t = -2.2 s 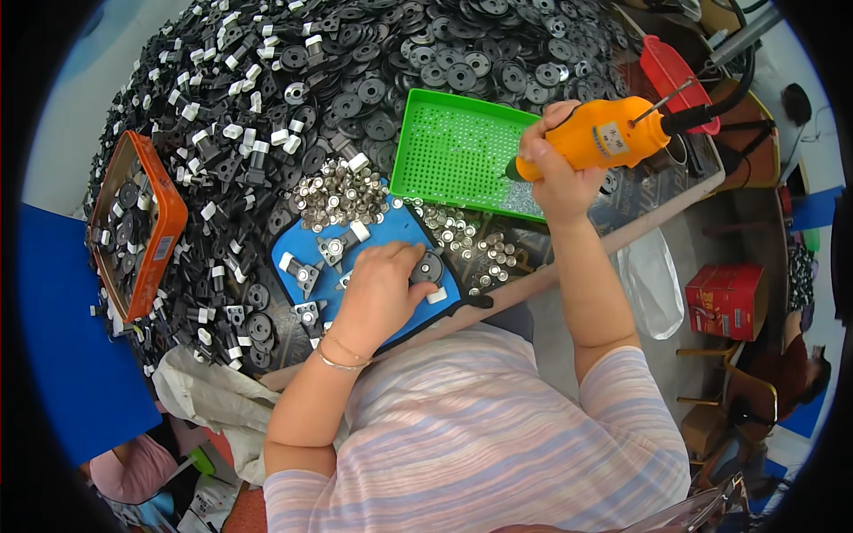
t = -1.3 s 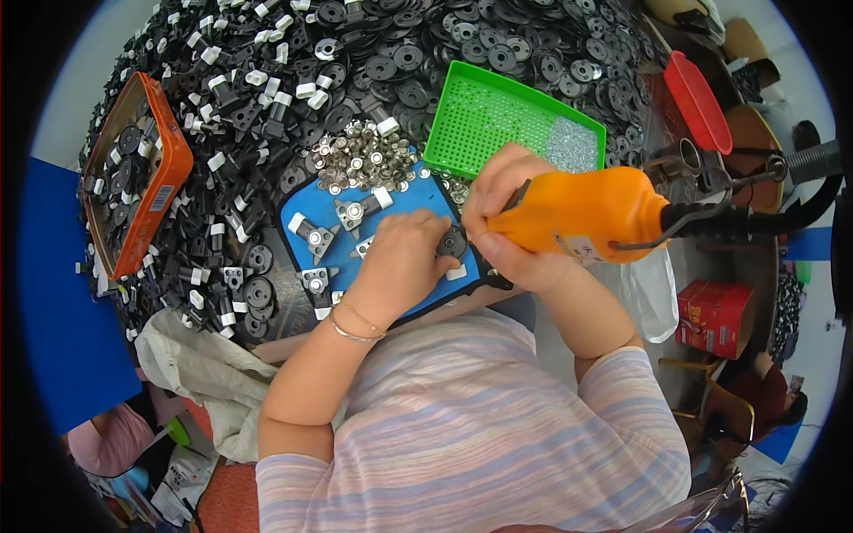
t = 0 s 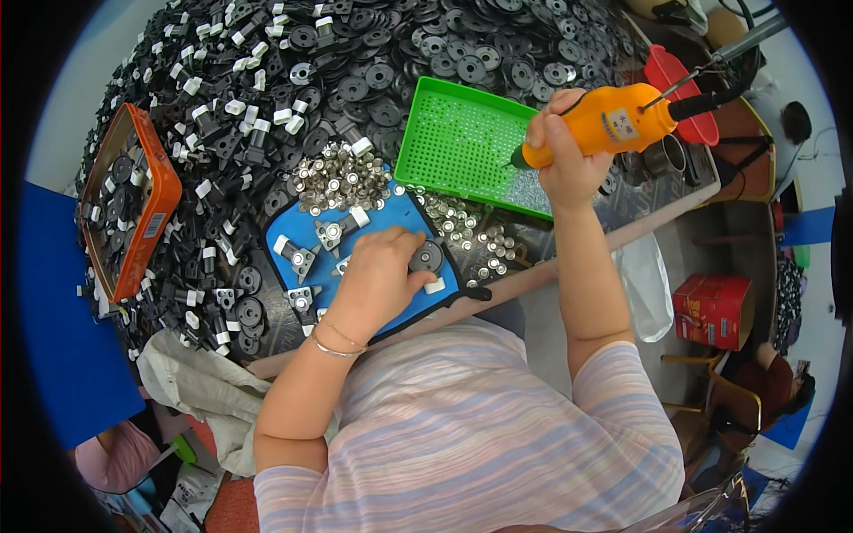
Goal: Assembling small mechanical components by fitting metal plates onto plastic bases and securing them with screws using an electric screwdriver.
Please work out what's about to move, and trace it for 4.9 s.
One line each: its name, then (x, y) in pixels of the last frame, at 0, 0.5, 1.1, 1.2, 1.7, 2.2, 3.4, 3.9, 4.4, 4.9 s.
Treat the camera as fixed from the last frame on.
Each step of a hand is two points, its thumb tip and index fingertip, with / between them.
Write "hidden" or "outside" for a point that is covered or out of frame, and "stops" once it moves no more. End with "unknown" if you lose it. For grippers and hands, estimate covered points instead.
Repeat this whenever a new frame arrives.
orange electric screwdriver: (602, 125) (602, 127) (613, 132) (629, 152) (515, 209) (488, 214) (524, 194) (610, 135) (602, 133) (613, 201)
right hand: (545, 120)/(555, 106) (547, 121)/(557, 105) (559, 124)/(570, 107) (581, 144)/(587, 120) (410, 254)/(422, 221) (404, 281)/(403, 234) (436, 265)/(439, 228) (551, 138)/(565, 115) (542, 132)/(556, 115) (542, 230)/(540, 188)

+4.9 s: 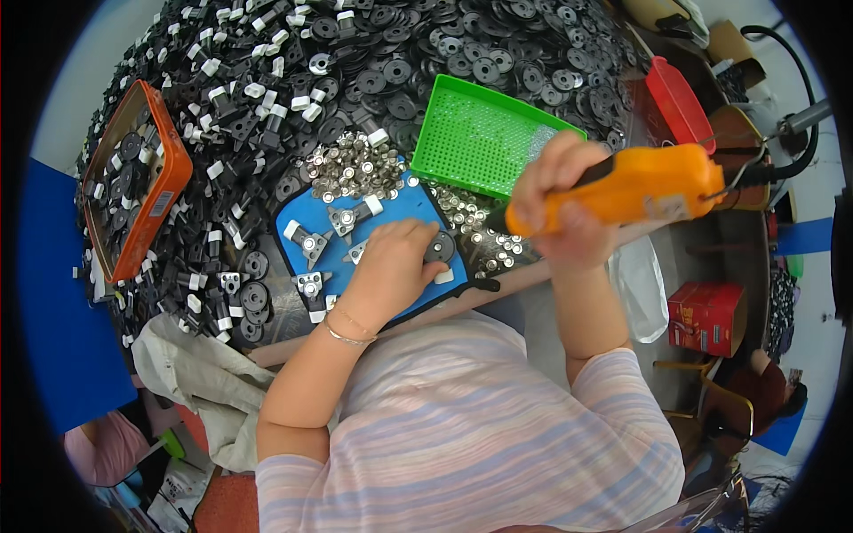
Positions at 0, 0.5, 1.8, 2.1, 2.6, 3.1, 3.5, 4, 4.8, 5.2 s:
orange electric screwdriver: (624, 189) (552, 223) (614, 252) (615, 258) (587, 246) (563, 236) (548, 231) (624, 171) (605, 125) (605, 125)
black disc and base assembly with white tab: (439, 248) (440, 250) (442, 250) (441, 249) (441, 249) (441, 247) (441, 246) (440, 241) (446, 229) (446, 229)
left hand: (439, 268)/(437, 231) (440, 270)/(439, 234) (445, 269)/(451, 230) (447, 269)/(456, 235) (444, 264)/(457, 241) (445, 268)/(443, 224) (444, 267)/(439, 240) (449, 258)/(437, 234) (413, 269)/(392, 229) (401, 264)/(383, 226)
right hand: (561, 214)/(558, 177) (456, 268)/(465, 237) (567, 289)/(564, 233) (567, 290)/(563, 238) unknown

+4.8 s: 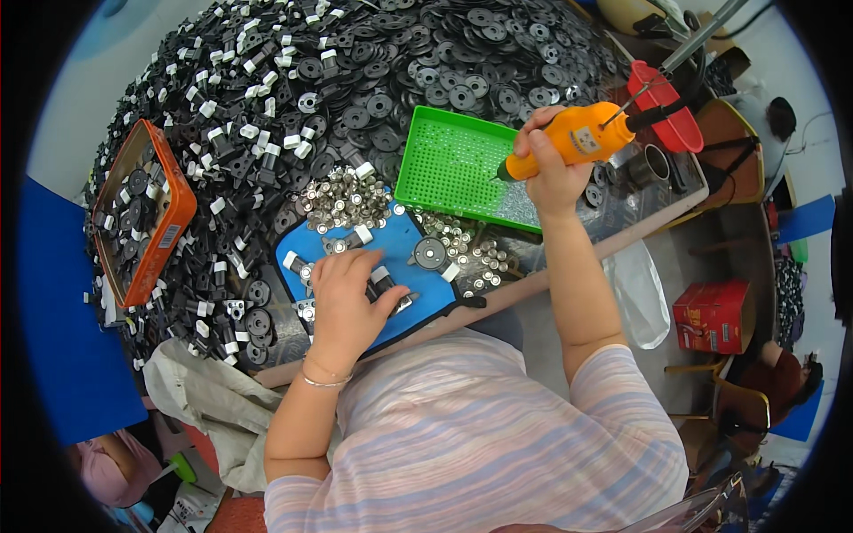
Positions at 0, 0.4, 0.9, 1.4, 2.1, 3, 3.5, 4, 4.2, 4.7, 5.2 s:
orange electric screwdriver: (573, 139) (573, 138) (604, 170) (604, 214) (610, 221) (604, 231) (602, 236) (601, 245) (598, 248) (558, 263) (478, 269)
black round disc: hidden hidden hidden hidden hidden hidden (350, 187) (356, 202) (390, 286) (397, 296) (400, 296)
left hand: (403, 293)/(380, 256) (391, 289)/(372, 254) (358, 255)/(349, 229) (365, 237)/(369, 220) (384, 181)/(391, 157) (356, 160)/(354, 163) (333, 192)/(358, 163) (358, 222)/(356, 189) (393, 304)/(386, 271) (403, 318)/(392, 284) (403, 316)/(392, 283)
right hand: (530, 135)/(542, 119) (531, 135)/(542, 120) (585, 167)/(586, 139) (595, 225)/(589, 185) (596, 228)/(594, 193) (580, 240)/(584, 205) (576, 244)/(582, 209) (582, 253)/(586, 213) (584, 261)/(581, 217) (536, 298)/(518, 244) (404, 316)/(407, 277)

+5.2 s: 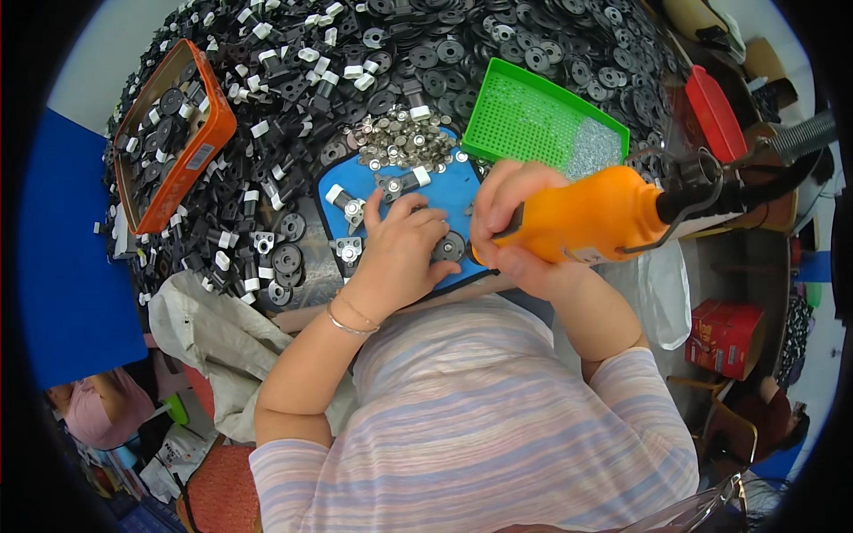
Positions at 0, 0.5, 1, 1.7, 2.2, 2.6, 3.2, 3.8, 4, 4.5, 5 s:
orange electric screwdriver: (576, 219) (560, 221) (664, 148) (647, 114) (646, 113) (684, 138) (609, 218) (678, 193) (667, 130) (655, 123) (659, 120)
black round disc: (449, 248) (449, 247) (460, 242) (481, 244) (489, 243) stops
left hand: (449, 269)/(444, 233) (450, 268)/(446, 235) (470, 261)/(454, 230) (490, 261)/(459, 243) (480, 271)/(476, 231) (489, 272)/(480, 231) (487, 271)/(486, 239) (487, 270)/(482, 236) stops
right hand: (486, 259)/(496, 216) (473, 275)/(477, 233) (649, 164)/(640, 124) (613, 100)/(627, 87) (611, 98)/(623, 86) (660, 129)/(664, 108) (539, 260)/(534, 217) (648, 251)/(626, 194) (634, 120)/(644, 104) (620, 113)/(627, 99) (628, 114)/(634, 99)

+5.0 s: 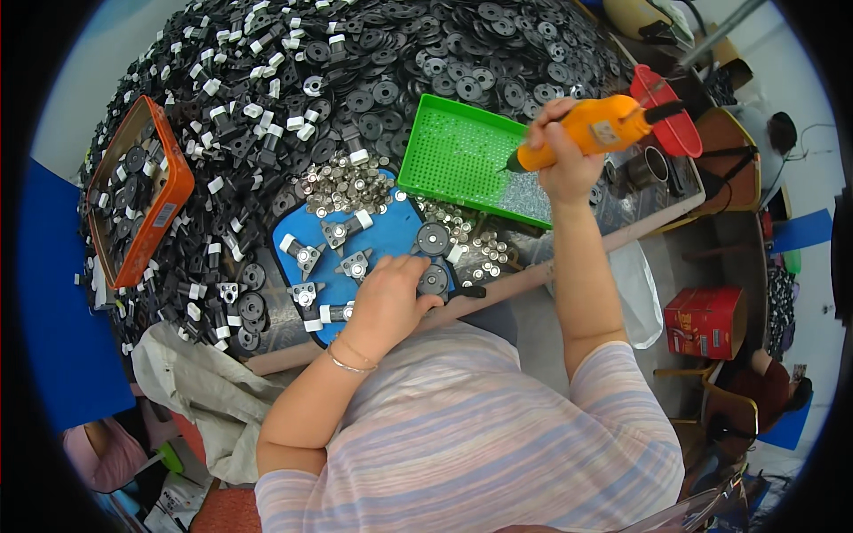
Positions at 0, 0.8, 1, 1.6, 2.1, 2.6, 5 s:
orange electric screwdriver: (586, 131) (536, 276) (534, 274) (568, 179) (629, 214) (614, 215) (581, 224)
plastic base with metal plate and white tab: (355, 266) (355, 266) (355, 266) (355, 266) (355, 266) (355, 266) (373, 282)
left hand: (434, 303)/(425, 265) (437, 300)/(428, 273) (437, 301)/(427, 275) (446, 296)/(433, 265) (395, 153)/(407, 123) (377, 222)/(384, 179) (374, 284)/(355, 253)
right hand: (553, 131)/(559, 114) (473, 325)/(470, 284) (478, 331)/(465, 287) (552, 217)/(529, 184) (621, 225)/(611, 193) (614, 232)/(600, 193) (568, 247)/(556, 206)

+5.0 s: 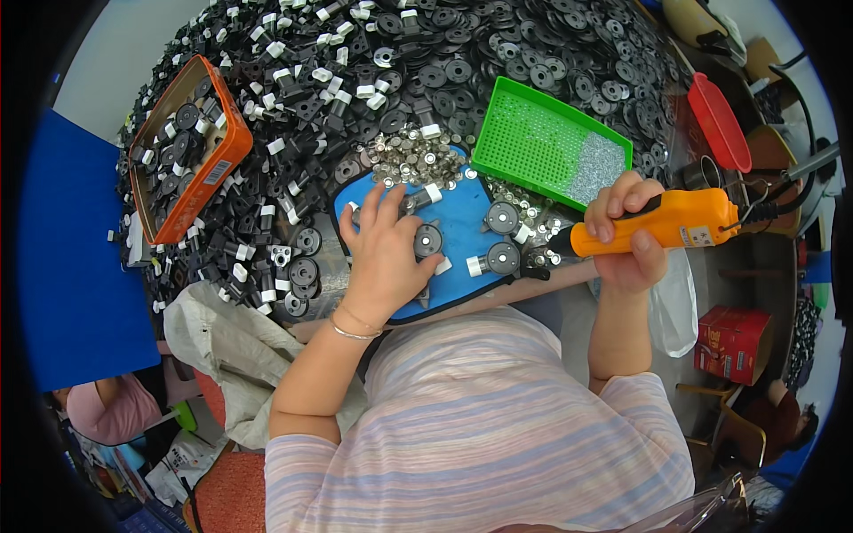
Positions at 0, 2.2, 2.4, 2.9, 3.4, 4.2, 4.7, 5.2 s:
orange electric screwdriver: (653, 223) (579, 177) (581, 176) (571, 178) (602, 172) (639, 154) (666, 188) (573, 210)
black round disc: (425, 241) (466, 237) stops
plastic base with metal plate and white tab: (436, 259) (465, 259) stops
left hand: (434, 261)/(419, 228) (465, 261)/(466, 222) unknown
right hand: (640, 242)/(631, 202) (514, 209)/(515, 174) (520, 202)/(518, 169) (497, 213)/(500, 182) (555, 233)/(536, 189) (596, 155)/(608, 139) (637, 206)/(623, 171) (497, 253)/(495, 216)

